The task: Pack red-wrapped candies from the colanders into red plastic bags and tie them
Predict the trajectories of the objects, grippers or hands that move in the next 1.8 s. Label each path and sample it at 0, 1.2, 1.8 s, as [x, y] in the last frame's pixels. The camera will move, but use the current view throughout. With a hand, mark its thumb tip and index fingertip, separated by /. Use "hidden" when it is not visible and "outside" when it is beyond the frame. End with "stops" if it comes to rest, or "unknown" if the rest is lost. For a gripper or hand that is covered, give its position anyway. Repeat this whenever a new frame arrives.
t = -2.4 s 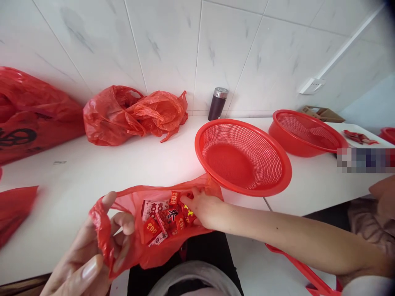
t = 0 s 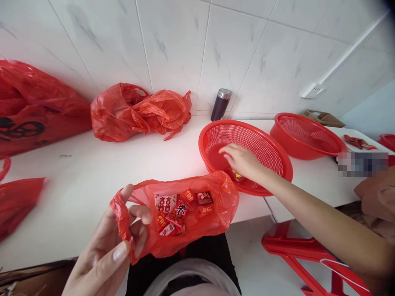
red plastic bag: [176, 214] [171, 217] [164, 207]
left hand: [121, 232]/[126, 189] [116, 245]/[114, 200] [113, 225]/[117, 183]
right hand: [229, 155]/[221, 154] [225, 161]/[217, 158] [177, 211]/[176, 203]

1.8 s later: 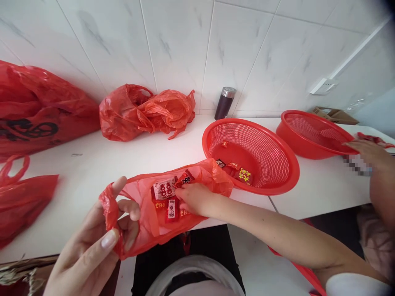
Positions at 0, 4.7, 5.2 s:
red plastic bag: [167, 206] [162, 187] [157, 191]
left hand: [119, 222]/[122, 182] [146, 170]/[154, 174] unknown
right hand: [181, 209]/[179, 201] [165, 141]/[151, 138] [156, 173]/[158, 169]

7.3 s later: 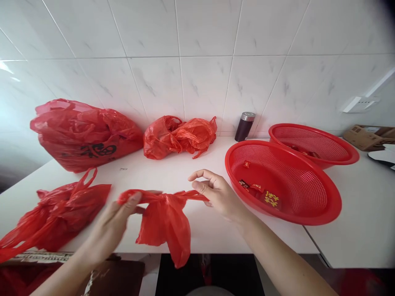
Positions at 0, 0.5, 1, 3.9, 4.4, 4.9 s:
red plastic bag: [165, 222] [179, 217] [108, 210] [98, 196] stops
handful of red-wrapped candies: [259, 193] [259, 193] hidden [251, 186] [257, 171] [215, 205]
left hand: [137, 194]/[152, 196] [162, 209]/[165, 185] [106, 190]/[103, 178] unknown
right hand: [194, 183]/[191, 185] [203, 179]/[200, 184] [204, 156]/[204, 156] [259, 203]/[236, 185] [256, 178]/[251, 173] [202, 210]/[198, 200]

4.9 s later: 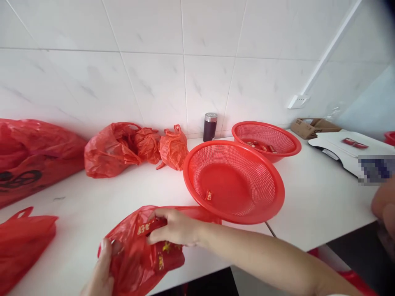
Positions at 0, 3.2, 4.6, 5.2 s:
red plastic bag: [142, 251] [124, 272] [125, 261] [128, 266]
left hand: [116, 237]/[129, 237] [118, 196]/[120, 214] [75, 256]/[87, 259] [123, 226]/[117, 242]
right hand: [146, 247]/[144, 231] [125, 202]/[124, 195] [157, 213]/[163, 216] [166, 249]/[156, 245]

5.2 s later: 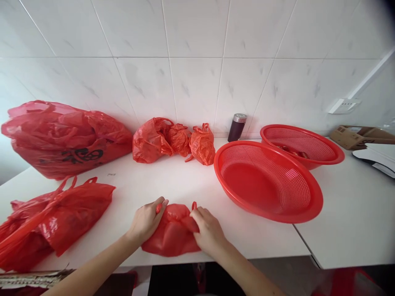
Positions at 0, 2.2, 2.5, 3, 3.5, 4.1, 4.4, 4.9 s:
red plastic bag: [173, 232] [139, 185] stops
small crumpled red plastic bag: [202, 146] [202, 146] [202, 146] [202, 146] [208, 143] [217, 158] [218, 159] [210, 193]
red plastic colander: [267, 181] [267, 181] [270, 179] [300, 162] [327, 147] stops
red plastic colander: [301, 146] [304, 142] [326, 138] [336, 142] [262, 201] [293, 179] stops
left hand: [165, 201]/[160, 213] [196, 192]/[193, 189] [232, 177]/[228, 183] [249, 168]/[243, 160] [200, 155]/[197, 152] [206, 155]/[202, 153] [215, 161]/[210, 156] [188, 198]/[193, 203]
right hand: [198, 228]/[190, 223] [306, 157]/[312, 157] [326, 152]/[335, 153] [390, 190]/[390, 186] [319, 234]/[316, 230] [267, 230]/[261, 219] [235, 225]/[230, 218] [227, 195]/[229, 182]

